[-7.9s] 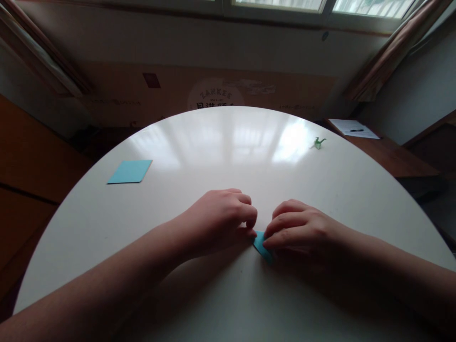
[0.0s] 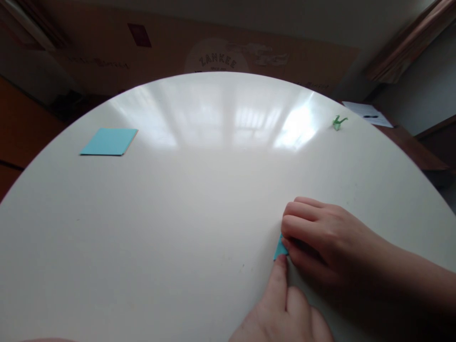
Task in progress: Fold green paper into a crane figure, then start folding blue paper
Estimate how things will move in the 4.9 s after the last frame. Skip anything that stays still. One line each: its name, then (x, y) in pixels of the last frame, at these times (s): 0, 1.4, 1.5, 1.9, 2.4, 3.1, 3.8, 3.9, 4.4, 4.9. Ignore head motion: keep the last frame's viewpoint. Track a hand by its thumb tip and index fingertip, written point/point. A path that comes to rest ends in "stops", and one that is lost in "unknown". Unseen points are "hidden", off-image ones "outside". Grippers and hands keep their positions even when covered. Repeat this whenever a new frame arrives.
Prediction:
folded blue paper: (281, 248) (283, 242) (284, 242) (283, 241) (283, 240) (284, 237) (285, 236) (285, 234) (285, 230) (283, 239)
left hand: (307, 315)/(292, 338) (311, 316)/outside (309, 314)/outside (312, 314)/(300, 336) (297, 317)/outside (299, 320)/outside (272, 289)/(281, 297) (262, 286)/(275, 282) (270, 279)/(279, 272) (241, 299)/(257, 305)
right hand: (290, 241)/(304, 253) (290, 238)/(302, 253) (290, 239)/(302, 252) (288, 239)/(303, 252) (291, 238)/(292, 251) (301, 245)/(285, 253) (300, 244)/(287, 253) (299, 245)/(286, 254) (300, 246)/(291, 258) (300, 248)/(290, 256)

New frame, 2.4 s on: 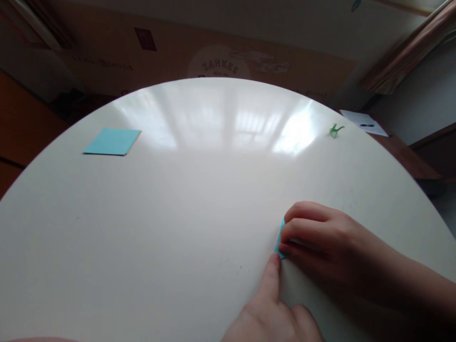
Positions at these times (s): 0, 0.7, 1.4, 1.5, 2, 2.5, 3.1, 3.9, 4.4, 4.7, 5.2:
folded blue paper: (280, 243) (281, 240) (282, 240) (282, 237) (282, 233) (280, 242) (282, 231) (285, 236) (277, 216) (284, 221) (285, 229)
left hand: (293, 322)/outside (294, 325)/outside (268, 291)/(277, 299) (259, 288)/(272, 285) (266, 282)/(275, 275) (238, 301)/(253, 308) (261, 246)/(255, 248) (270, 247)/(277, 242) (267, 206)/(275, 205) (269, 210)/(276, 203) (274, 222)/(276, 227)
right hand: (287, 242)/(289, 254) (297, 249)/(282, 256) (296, 248)/(284, 256) (295, 249)/(283, 257) (296, 250)/(288, 261) (296, 251)/(287, 259) (298, 213)/(282, 212) (293, 165)/(286, 165) (306, 184)/(289, 177) (299, 212)/(285, 205) (286, 224)/(283, 226)

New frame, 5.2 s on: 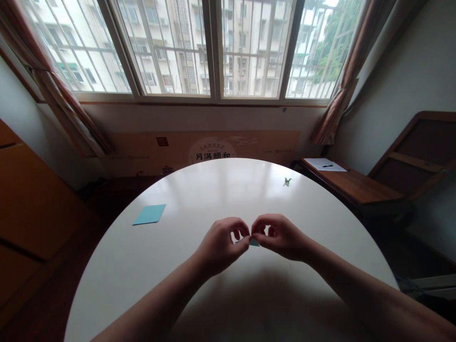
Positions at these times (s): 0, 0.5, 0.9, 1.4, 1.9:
folded blue paper: (254, 241) (252, 246) (255, 239) (255, 230) (255, 249)
left hand: (248, 239)/(249, 241) (243, 245)/(247, 247) (240, 242)/(243, 244) (249, 226)/(246, 229) (256, 239)/(250, 243)
right hand: (254, 239)/(253, 240) (258, 245)/(251, 245) (261, 235)/(259, 237) (257, 224)/(259, 227) (256, 244)/(256, 243)

